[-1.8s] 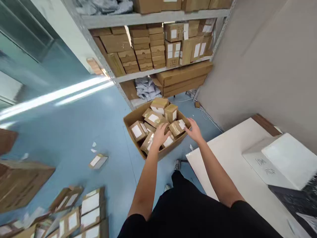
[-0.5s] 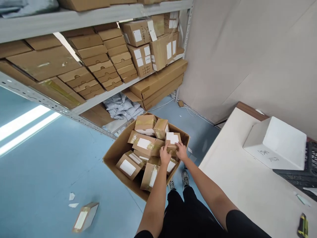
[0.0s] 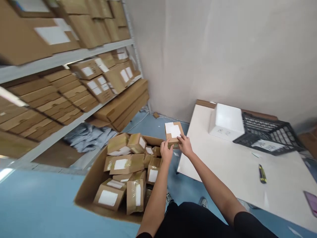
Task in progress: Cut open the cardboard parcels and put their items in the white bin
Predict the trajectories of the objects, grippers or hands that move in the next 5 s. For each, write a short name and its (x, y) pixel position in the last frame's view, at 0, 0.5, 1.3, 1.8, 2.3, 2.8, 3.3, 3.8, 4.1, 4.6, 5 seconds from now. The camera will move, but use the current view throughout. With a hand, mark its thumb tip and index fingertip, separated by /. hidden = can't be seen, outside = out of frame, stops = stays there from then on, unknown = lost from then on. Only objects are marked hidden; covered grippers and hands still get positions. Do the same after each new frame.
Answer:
small taped cardboard parcel: (174, 133) (233, 151) (232, 159) (229, 158) (242, 155) (249, 159) (251, 162) (250, 163) (249, 162) (249, 162) (252, 164)
large open carton of parcels: (126, 177) (126, 177) (137, 168) (158, 163) (185, 151) stops
black and yellow utility knife: (262, 174) (262, 174) (262, 174) (262, 174) (262, 174) (263, 171) (264, 169) (264, 158) (255, 155) (257, 160) (265, 181)
left hand: (172, 145)/(169, 138) (227, 160)/(227, 152) (166, 172)/(162, 169) (181, 170)/(177, 167) (245, 161)/(242, 156) (244, 163)/(247, 152) (250, 170)/(247, 155) stops
right hand: (180, 144)/(177, 137) (235, 162)/(233, 155) (230, 170)/(230, 163) (231, 169)/(234, 161) (249, 167)/(247, 161) (275, 165)/(274, 156) (266, 168)/(266, 166) (263, 161)/(262, 157) (256, 159)/(254, 153) (257, 166)/(255, 158) (270, 190)/(264, 180)

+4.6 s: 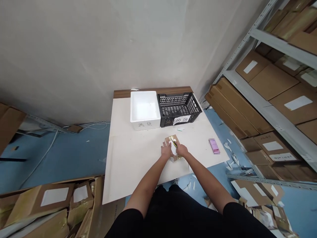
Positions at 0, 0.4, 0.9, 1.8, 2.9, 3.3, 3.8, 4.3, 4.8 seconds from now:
black and yellow utility knife: (175, 144) (183, 161) (190, 145) (193, 150) (186, 143) (182, 145) (184, 140) (186, 148) (189, 151)
left hand: (174, 157)/(171, 143) (175, 157)/(171, 143) (180, 157)/(172, 148) (177, 151)/(175, 144) (169, 151)/(165, 146) (168, 158)/(170, 148) stops
right hand: (177, 150)/(175, 143) (186, 168)/(183, 160) (184, 148)/(190, 142) (188, 148)/(189, 148) (180, 146)/(184, 145) (175, 147)/(180, 144) (180, 140)/(181, 141) (181, 146)/(184, 149) (183, 149)/(187, 152)

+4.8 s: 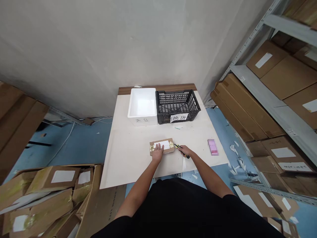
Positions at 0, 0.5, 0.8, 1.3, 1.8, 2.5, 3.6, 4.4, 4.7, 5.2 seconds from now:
black and yellow utility knife: (181, 149) (178, 149) (179, 153) (175, 149) (174, 143) (167, 146) (159, 142) (173, 149) (174, 139) (174, 149)
left hand: (162, 153)/(164, 146) (162, 153)/(163, 146) (161, 153)/(163, 146) (161, 147)/(159, 141) (168, 156)/(164, 145) unknown
right hand: (176, 147)/(180, 150) (174, 145)/(177, 149) (176, 151)/(179, 154) (169, 149)/(174, 150) (173, 137)/(173, 140) (165, 141)/(165, 144) (156, 144)/(159, 144) (168, 150)/(172, 150) (171, 139)/(173, 141) (171, 141)/(173, 147)

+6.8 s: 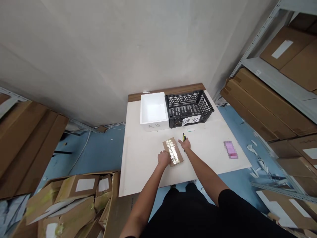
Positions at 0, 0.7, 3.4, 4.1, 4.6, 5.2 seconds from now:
small taped cardboard parcel: (173, 151) (174, 151) (179, 155) (178, 155) (171, 154) (174, 154)
black and yellow utility knife: (184, 139) hidden (190, 151) (193, 152) (200, 153) (200, 153)
left hand: (169, 155)/(168, 154) (179, 158)/(173, 147) (171, 153)/(171, 159) (168, 155)/(170, 156) (162, 157)/(156, 151) (173, 166)/(173, 168)

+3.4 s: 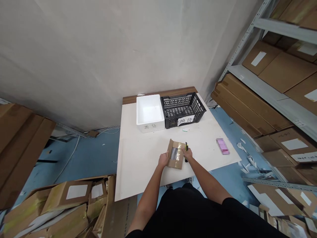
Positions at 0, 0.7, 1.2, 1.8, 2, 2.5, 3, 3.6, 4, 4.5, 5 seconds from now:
small taped cardboard parcel: (176, 154) (175, 154) (169, 153) (172, 153) (172, 155) (172, 153) (170, 153) (170, 157) stops
black and yellow utility knife: (186, 149) (190, 150) (195, 150) stops
left hand: (169, 152)/(169, 158) (165, 154)/(167, 155) (160, 157)/(153, 151) (171, 165)/(171, 167) (175, 171)/(173, 163) (166, 149)/(169, 142) (162, 148)/(165, 140) (163, 148)/(165, 144) stops
right hand: (181, 148)/(184, 150) (185, 150)/(188, 150) (197, 149)/(198, 147) (182, 151)/(184, 143) (182, 153)/(181, 148) (178, 158)/(178, 154) (177, 159)/(176, 150) (169, 156)/(166, 152) (171, 159)/(168, 148) (171, 159)/(172, 150) (170, 159)/(172, 153)

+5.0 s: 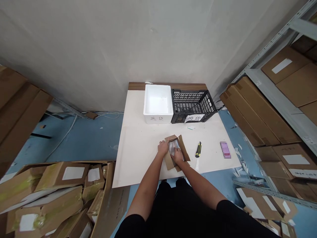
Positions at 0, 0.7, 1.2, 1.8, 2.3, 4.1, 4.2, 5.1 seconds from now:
small taped cardboard parcel: (175, 152) (176, 152) (176, 152) (178, 152) (169, 152) (132, 154) stops
translucent plastic wrap: (174, 148) (175, 147) (175, 149) (181, 150) (172, 150) (195, 149) stops
small colourful book: hidden hidden hidden hidden hidden (174, 146) (176, 147) (211, 130)
left hand: (168, 143)/(169, 138) (170, 144)/(170, 138) (169, 144)/(170, 138) (169, 145)/(170, 139) (161, 142)/(162, 137) unknown
right hand: (172, 155)/(174, 148) (172, 152)/(179, 144) (174, 152)/(174, 145) (174, 146)/(171, 143) (176, 146)/(173, 139) (180, 163)/(177, 154) (182, 161)/(178, 153) (219, 139)/(214, 131)

